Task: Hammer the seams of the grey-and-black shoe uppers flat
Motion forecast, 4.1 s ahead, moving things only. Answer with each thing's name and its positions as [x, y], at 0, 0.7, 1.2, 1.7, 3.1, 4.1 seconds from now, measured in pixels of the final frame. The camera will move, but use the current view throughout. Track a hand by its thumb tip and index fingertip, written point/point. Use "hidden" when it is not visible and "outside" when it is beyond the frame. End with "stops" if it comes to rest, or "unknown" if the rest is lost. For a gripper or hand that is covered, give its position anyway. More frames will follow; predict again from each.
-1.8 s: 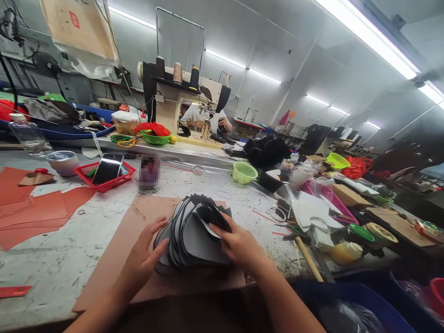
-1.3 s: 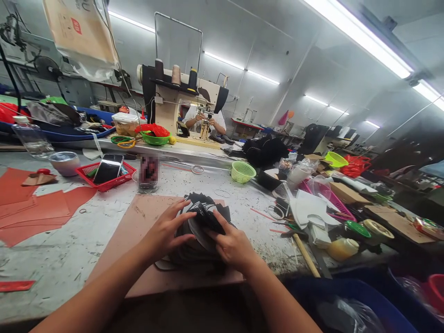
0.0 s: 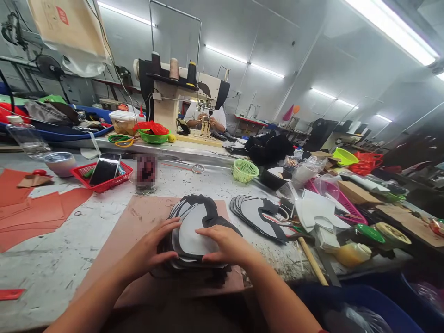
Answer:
left hand: [177, 249]/[181, 224] [175, 251]/[177, 219] [176, 245]/[179, 222] [174, 247]/[179, 240] [184, 241]/[179, 221] [189, 227]/[194, 214]
right hand: [204, 259]/[194, 229] [198, 255]/[190, 231] [195, 265]/[195, 228] [199, 249]/[197, 225] [217, 237]/[202, 235] [217, 239]/[205, 222]

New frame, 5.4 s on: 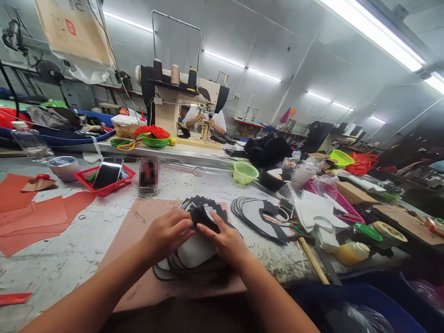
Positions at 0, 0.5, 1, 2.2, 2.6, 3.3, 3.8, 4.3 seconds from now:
large stack of grey-and-black shoe uppers: [196, 242] [196, 239] [195, 245] [196, 242] [194, 246] [199, 240] [207, 239] [207, 239]
small bundle of grey-and-black shoe uppers: hidden hidden hidden hidden hidden [265, 181] [290, 180] [294, 178]
single black shoe upper: hidden hidden hidden hidden hidden hidden [245, 219] [248, 209]
left hand: [192, 229]/[190, 231] [192, 245]/[191, 248] [180, 244]/[181, 247] [187, 228]/[186, 235] [194, 231]/[192, 237] [181, 222]/[183, 211] [236, 210]/[238, 190] [238, 197]/[236, 195]
right hand: [213, 235]/[197, 227] [206, 257]/[200, 239] [206, 239]/[199, 228] [221, 223]/[205, 211] [205, 237]/[203, 222] [287, 177]/[292, 168] [312, 174]/[343, 151] [306, 180]/[326, 164]

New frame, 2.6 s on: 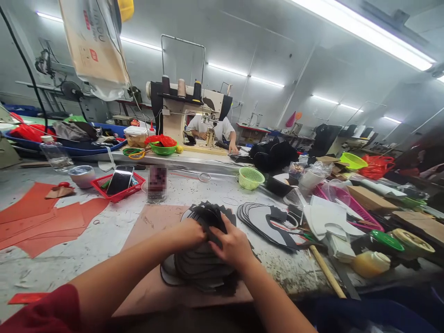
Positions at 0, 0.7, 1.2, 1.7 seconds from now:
large stack of grey-and-black shoe uppers: [201, 252] [205, 245] [214, 244] [214, 244]
small bundle of grey-and-black shoe uppers: hidden [270, 185] [296, 184] [301, 183]
single black shoe upper: hidden hidden [251, 224] [254, 214]
left hand: [200, 236]/[199, 242] [188, 226]/[190, 215] [242, 215]/[244, 195] [244, 202]/[242, 200]
right hand: [211, 242]/[209, 227] [293, 181]/[297, 173] [317, 179]/[348, 154] [313, 184]/[333, 168]

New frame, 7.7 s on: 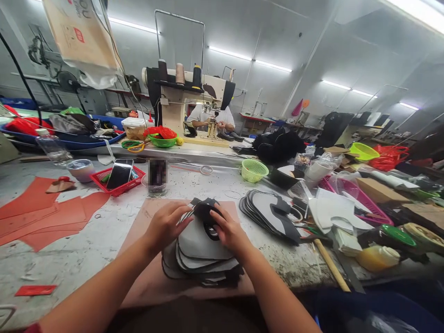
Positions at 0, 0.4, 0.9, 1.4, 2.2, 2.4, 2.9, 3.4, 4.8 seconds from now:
left hand: [192, 218]/[193, 214] [185, 251]/[184, 242] [184, 268]/[185, 257] [190, 246]/[189, 246] [186, 236]/[190, 237] [186, 245]/[189, 243] [184, 244]/[184, 251] [187, 238]/[193, 236] [187, 268]/[186, 265]
right hand: [217, 228]/[205, 215] [200, 258]/[195, 239] [206, 257]/[195, 238] [214, 248]/[198, 239] [215, 243]/[197, 234] [218, 237]/[201, 231] [209, 243]/[202, 241] [220, 225]/[212, 220] [205, 252]/[201, 240]

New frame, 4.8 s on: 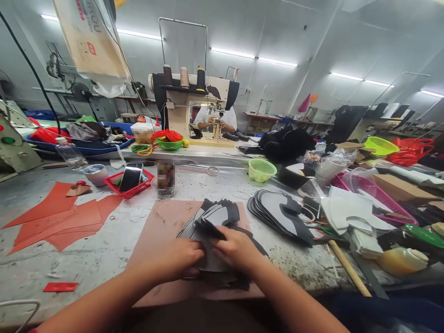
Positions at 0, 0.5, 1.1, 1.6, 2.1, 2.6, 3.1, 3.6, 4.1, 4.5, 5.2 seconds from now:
left hand: [198, 268]/[197, 265] [190, 242]/[192, 240] [191, 241]/[194, 247] [185, 257]/[194, 248] [180, 257]/[188, 253] [181, 238]/[184, 234] [195, 255]/[196, 251] [199, 239]/[202, 230] [199, 239]/[195, 242] [193, 251]/[198, 236] [192, 234]/[192, 230]
right hand: [215, 252]/[211, 240] [231, 227]/[215, 215] [208, 249]/[204, 240] [221, 237]/[204, 225] [205, 271]/[200, 238] [216, 248]/[205, 240] [223, 237]/[207, 228] [233, 220]/[226, 207] [209, 251]/[210, 231] [233, 216]/[220, 199] [229, 217]/[216, 201]

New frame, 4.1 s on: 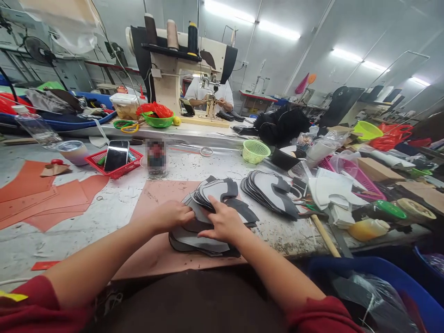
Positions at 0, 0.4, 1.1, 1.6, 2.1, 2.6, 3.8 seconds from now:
left hand: [191, 217]/[188, 220] [186, 228]/[191, 215] [184, 212]/[185, 209] [182, 220]/[182, 224] [180, 234]/[185, 234] [177, 233]/[178, 238] [181, 234]/[186, 233]
right hand: [202, 228]/[202, 209] [225, 194]/[213, 178] [222, 195]/[209, 180] [195, 235]/[193, 220] [198, 240]/[198, 228] [198, 252]/[197, 231] [214, 222]/[186, 216]

